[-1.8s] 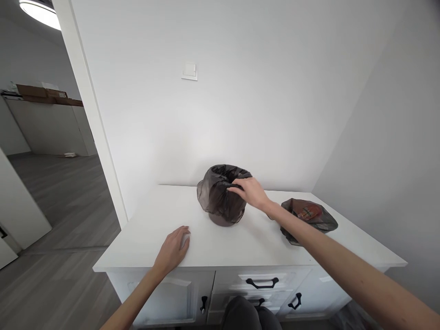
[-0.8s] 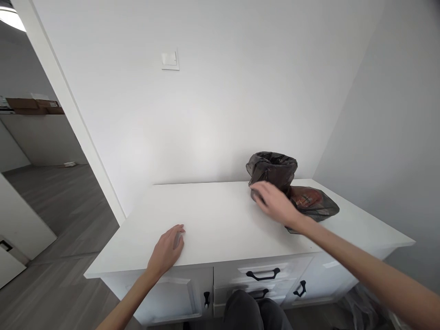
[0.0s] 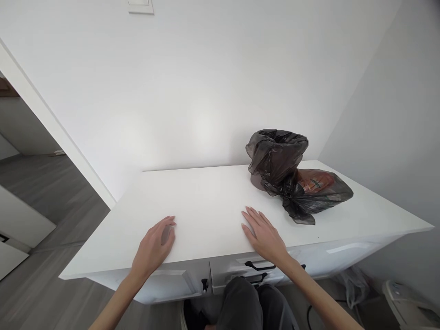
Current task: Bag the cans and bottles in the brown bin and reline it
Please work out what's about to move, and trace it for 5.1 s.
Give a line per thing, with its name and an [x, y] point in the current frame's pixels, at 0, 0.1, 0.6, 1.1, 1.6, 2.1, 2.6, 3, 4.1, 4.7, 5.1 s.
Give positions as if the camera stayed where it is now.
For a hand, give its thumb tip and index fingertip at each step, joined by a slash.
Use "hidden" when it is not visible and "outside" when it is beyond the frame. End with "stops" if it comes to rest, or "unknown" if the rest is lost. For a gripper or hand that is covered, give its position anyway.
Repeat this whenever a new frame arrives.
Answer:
translucent black trash bag: [316, 192] [316, 192] [316, 192] [319, 191] [282, 210] [228, 220] [237, 214] [245, 222] [252, 235] [236, 231] [238, 228]
left hand: [174, 231]/[176, 226] [174, 230]/[176, 226] [174, 231]/[175, 225] [169, 233]/[172, 226] [167, 238]/[171, 232] [210, 263]/[212, 258] [229, 246]/[227, 241] [215, 241]/[216, 236] [198, 256]/[196, 253] [167, 311]/[186, 292] [197, 318]/[215, 277]
right hand: [244, 226]/[241, 213] [245, 226]/[242, 212] [248, 224]/[245, 208] [292, 209]/[289, 197] [271, 233]/[260, 226] [242, 246]/[232, 239] [245, 235]/[243, 233] [273, 222]/[271, 219] [281, 270]/[271, 257] [236, 254]/[224, 244] [239, 248]/[226, 234]

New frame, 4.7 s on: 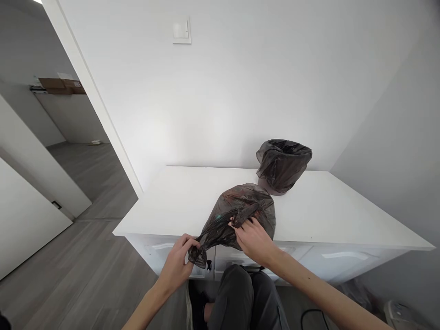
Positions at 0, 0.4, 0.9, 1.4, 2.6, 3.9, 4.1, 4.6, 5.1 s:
translucent black trash bag: [239, 214] [241, 212] [237, 212] [239, 211] [238, 215] [225, 220] [226, 217] [224, 221] [229, 217]
clear plastic bottle with teal cap: hidden hidden hidden [230, 211] [226, 217] [160, 194] [160, 194] [165, 193] [174, 186]
left hand: [186, 259]/[200, 250] [207, 264]/[221, 241] [228, 242]/[230, 237] [213, 223]/[215, 223] [222, 222]/[217, 225] [145, 202]/[139, 195] [149, 200]/[143, 194] [161, 193]/[156, 188] [172, 178]/[165, 177]
right hand: [238, 233]/[229, 225] [240, 228]/[232, 218] [250, 220]/[244, 215] [249, 220]/[244, 216] [249, 233]/[243, 225] [241, 227]/[239, 208] [243, 224]/[241, 205] [238, 223]/[239, 204] [238, 221]/[236, 216]

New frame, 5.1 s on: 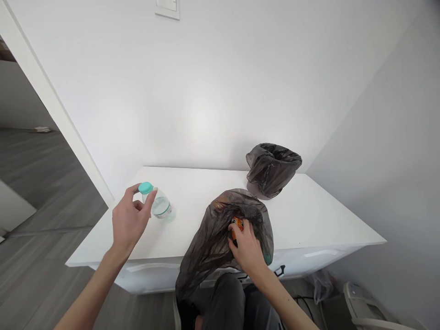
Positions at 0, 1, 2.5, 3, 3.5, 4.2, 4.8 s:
translucent black trash bag: [223, 234] [255, 226] hidden hidden [255, 267] [238, 245] [241, 239]
clear plastic bottle with teal cap: [158, 203] [167, 185] stops
orange soda can: [236, 227] [273, 275] [149, 205] [154, 205] stops
orange soda can: hidden hidden hidden hidden hidden [265, 232] [201, 241]
right hand: [233, 237]/[230, 231] [271, 286]/[265, 257] unknown

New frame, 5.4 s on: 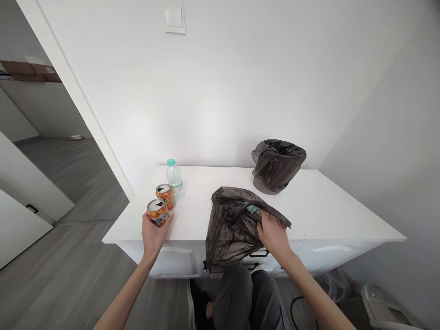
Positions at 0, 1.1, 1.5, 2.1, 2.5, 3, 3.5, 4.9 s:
translucent black trash bag: [235, 225] [234, 224] [244, 216] [246, 225] [246, 225] [249, 228] [278, 222] [284, 232]
clear plastic bottle with teal cap: [254, 213] [252, 226] [219, 217] [183, 199] [183, 193] [176, 191] stops
left hand: [173, 214]/[155, 212] [243, 231]/[255, 215] [229, 224]/[228, 204] [199, 204]/[183, 195] [199, 200]/[177, 187] [205, 217]/[201, 208] [216, 220]/[216, 214] [240, 193]/[232, 195]
right hand: [264, 222]/[262, 206] [246, 229]/[247, 218] [256, 238]/[253, 207] [267, 226]/[268, 203] [271, 229]/[267, 205] [281, 231]/[270, 215] [322, 233]/[299, 213] [298, 241]/[311, 251]

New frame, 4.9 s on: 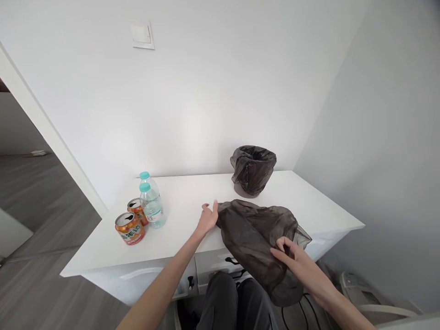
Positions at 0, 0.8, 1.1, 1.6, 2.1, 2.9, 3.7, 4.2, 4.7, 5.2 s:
translucent black trash bag: [261, 240] [231, 241] [232, 239] [229, 240] [215, 242] [203, 241] [205, 232] [216, 231] [211, 230] [222, 243]
left hand: [219, 205]/[213, 207] [177, 249]/[172, 250] [205, 249]/[209, 235] [188, 266]/[201, 242] [163, 268]/[173, 245] [155, 273]/[161, 267] [174, 279]/[192, 264] [203, 273]/[211, 256] [188, 260]/[195, 256] [197, 273]/[215, 252]
right hand: [272, 248]/[285, 256] [262, 240]/[257, 237] [263, 238]/[258, 236] [268, 236]/[262, 235] [259, 253]/[263, 240] [244, 202]/[242, 201] [220, 240]/[218, 231] [240, 267]/[222, 254] [245, 260]/[235, 235] [272, 285]/[248, 270]

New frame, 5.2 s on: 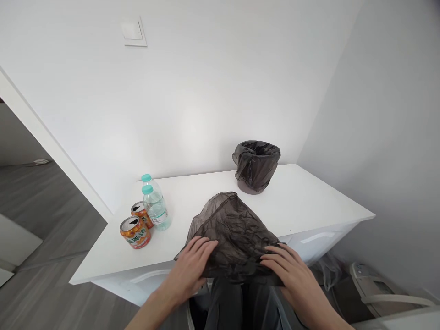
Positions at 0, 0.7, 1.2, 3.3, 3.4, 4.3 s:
translucent black trash bag: [230, 240] [218, 248] [235, 249] [227, 226] [225, 222] [226, 220]
left hand: [207, 272]/[223, 250] [184, 276]/[194, 247] [188, 261]/[211, 250] [189, 237]/[191, 241] unknown
right hand: [284, 280]/[259, 267] [285, 248]/[265, 247] [302, 263]/[268, 247] [274, 221]/[272, 228] [269, 216]/[271, 225] [265, 224]/[270, 221]

